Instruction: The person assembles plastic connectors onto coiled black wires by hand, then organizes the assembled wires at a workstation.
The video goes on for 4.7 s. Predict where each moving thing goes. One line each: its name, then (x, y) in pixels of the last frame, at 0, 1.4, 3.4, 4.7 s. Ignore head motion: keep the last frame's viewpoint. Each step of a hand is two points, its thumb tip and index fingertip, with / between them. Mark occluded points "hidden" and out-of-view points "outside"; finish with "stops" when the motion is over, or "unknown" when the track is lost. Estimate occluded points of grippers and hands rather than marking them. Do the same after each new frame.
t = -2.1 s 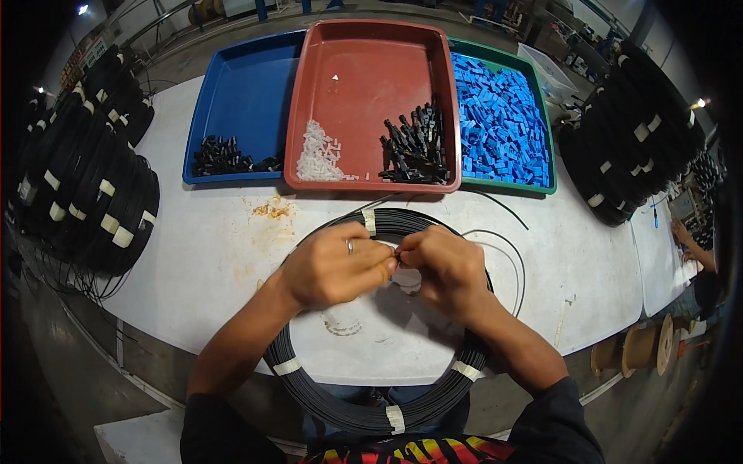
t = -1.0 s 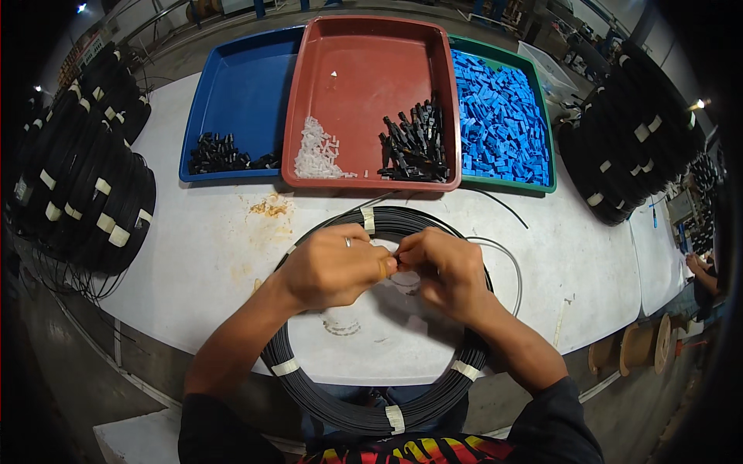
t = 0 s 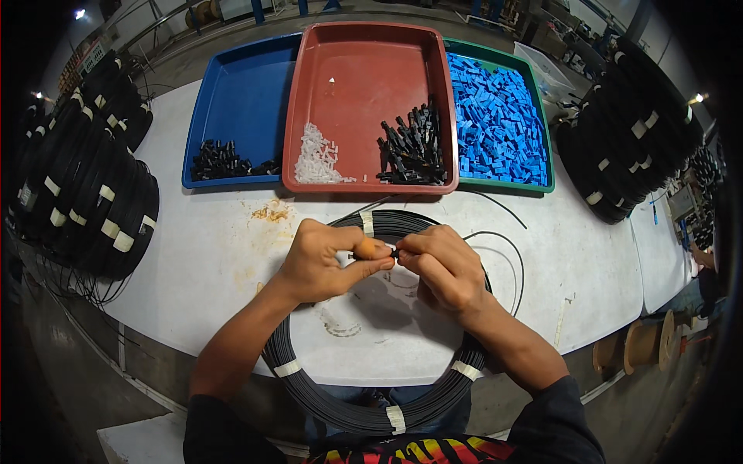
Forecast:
left hand: (388, 263)/(376, 259) (382, 267)/(373, 271) (387, 262)/(380, 258) (386, 260)/(388, 242)
right hand: (412, 263)/(409, 256) (418, 268)/(404, 254) (413, 263)/(415, 255) (419, 248)/(413, 244)

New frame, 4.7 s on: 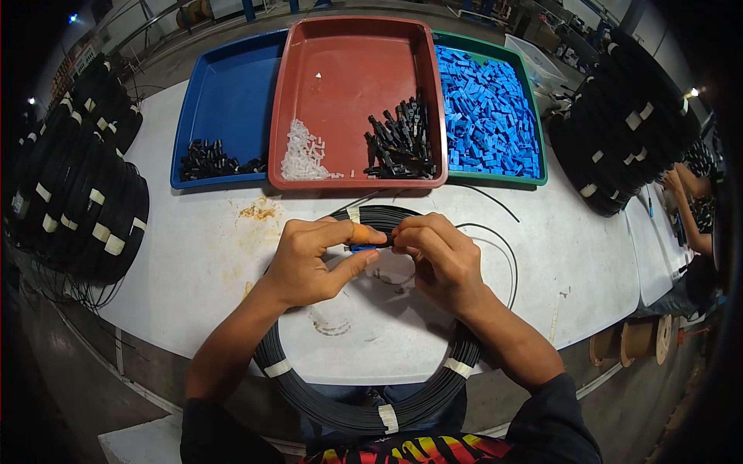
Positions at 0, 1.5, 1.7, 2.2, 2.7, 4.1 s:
blue and black plastic connector: (374, 245) (382, 252) (386, 256) (388, 264) (387, 260) (381, 253)
left hand: (374, 257)/(376, 238) (373, 268)/(369, 261) (376, 269)/(376, 257) (376, 268)/(361, 277) (377, 272)/(371, 267) (368, 263)/(365, 262)
right hand: (408, 244)/(401, 240) (403, 254)/(403, 248) (408, 259)/(408, 255) (413, 271)/(404, 259) (402, 271)/(405, 263) (405, 268)/(401, 255)

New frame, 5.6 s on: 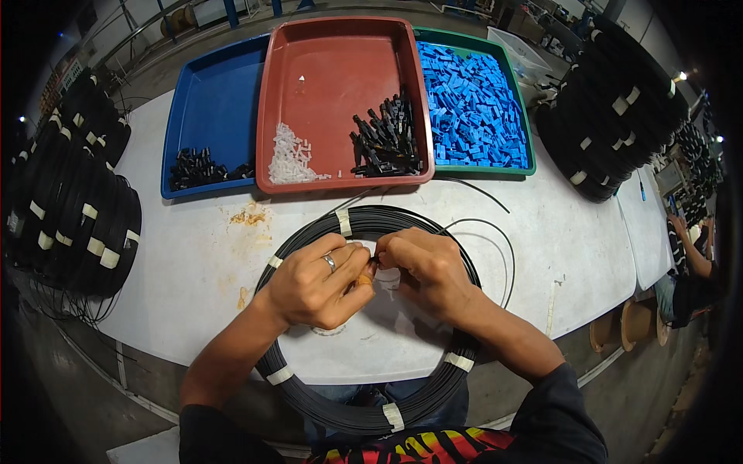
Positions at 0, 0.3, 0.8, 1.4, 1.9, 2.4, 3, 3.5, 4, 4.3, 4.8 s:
coil of black wire with tape bands: (368, 320) (365, 324) (364, 322) (362, 324) (367, 324) (367, 323) (367, 321) (369, 317) (244, 338) (329, 375) (364, 369)
blue and black plastic connector: (374, 262) (371, 251) (374, 255) (359, 246) (361, 248) (370, 246) (384, 222) (389, 206) (484, 210) hidden hidden
left hand: (360, 266)/(356, 275) (366, 263)/(360, 258) (367, 263)/(359, 269) (369, 258)/(337, 174) (370, 259)/(334, 170) (358, 258)/(343, 208) (258, 240)/(239, 198) (304, 405)/(265, 380) outside/(222, 422) outside/(256, 450) (333, 447)/outside
right hand: (397, 273)/(392, 262) (394, 265)/(392, 256) (404, 270)/(390, 255) (397, 240)/(424, 182) (403, 240)/(422, 179) (411, 241)/(423, 182) (409, 237)/(415, 203) (399, 249)/(402, 196) (365, 259)/(388, 154) (343, 244)/(349, 188) (460, 272)/(442, 224)

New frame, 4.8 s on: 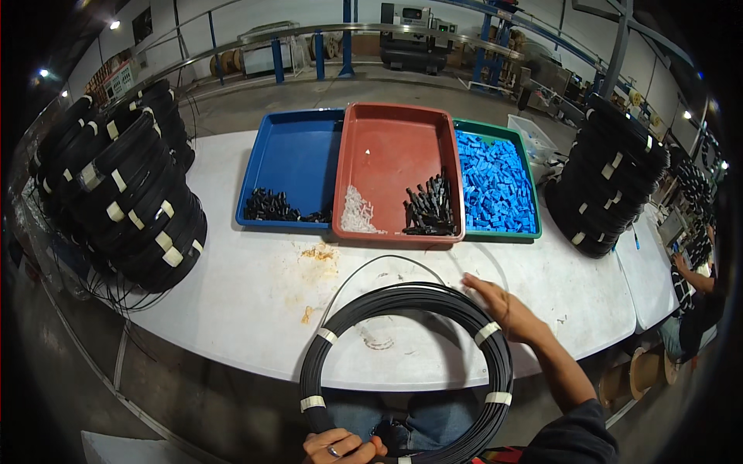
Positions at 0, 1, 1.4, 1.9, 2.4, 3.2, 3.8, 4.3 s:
coil of black wire with tape bands: (406, 377) (405, 366) (401, 370) (395, 354) (390, 344) (392, 350) (403, 359) (408, 364)
small black plastic connector sleeve: hidden hidden hidden hidden hidden hidden (361, 207) (410, 255)
left hand: (375, 440)/outside (404, 447)/(397, 431) (376, 453)/(374, 431) (299, 300)/(301, 292) (260, 195)/(274, 189) (275, 200)/(284, 195) (354, 215)/(355, 204) (406, 262)/(404, 251)
right hand: (482, 312)/(469, 272) (420, 200)/(421, 200) (380, 241)/(383, 245) (387, 270)/(388, 270) (393, 273)/(388, 272) (395, 274)/(388, 272) (427, 264)/(421, 257) (437, 258)/(437, 256)

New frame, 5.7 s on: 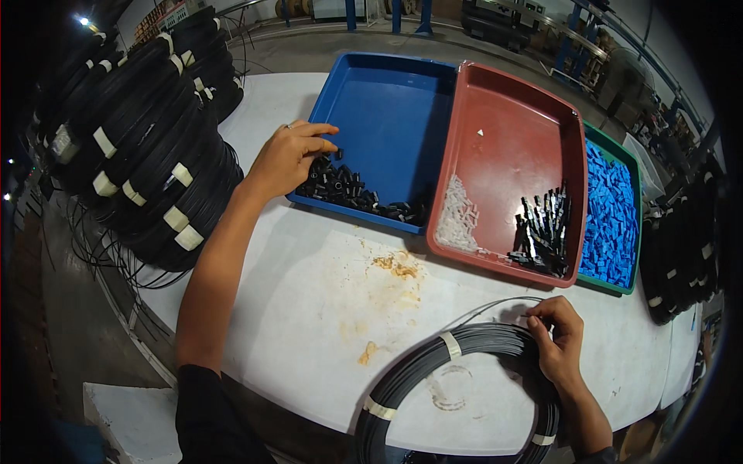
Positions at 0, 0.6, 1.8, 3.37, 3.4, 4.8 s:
coil of black wire with tape bands: (457, 406) (459, 404) (479, 419) (485, 418) (486, 418) (490, 409)
small black plastic connector sleeve: hidden hidden (514, 298) (598, 401) stops
left hand: (313, 155)/(334, 151) (342, 171)/(349, 165) (512, 309)/(514, 295) (506, 323)/(508, 320) (505, 323)/(507, 319) (518, 224)/(523, 219)
right hand: (531, 320)/(531, 317) (532, 319)/(533, 316) (544, 313)/(545, 313) (521, 332)/(523, 320) (520, 331)/(523, 321) (514, 334)/(513, 327)

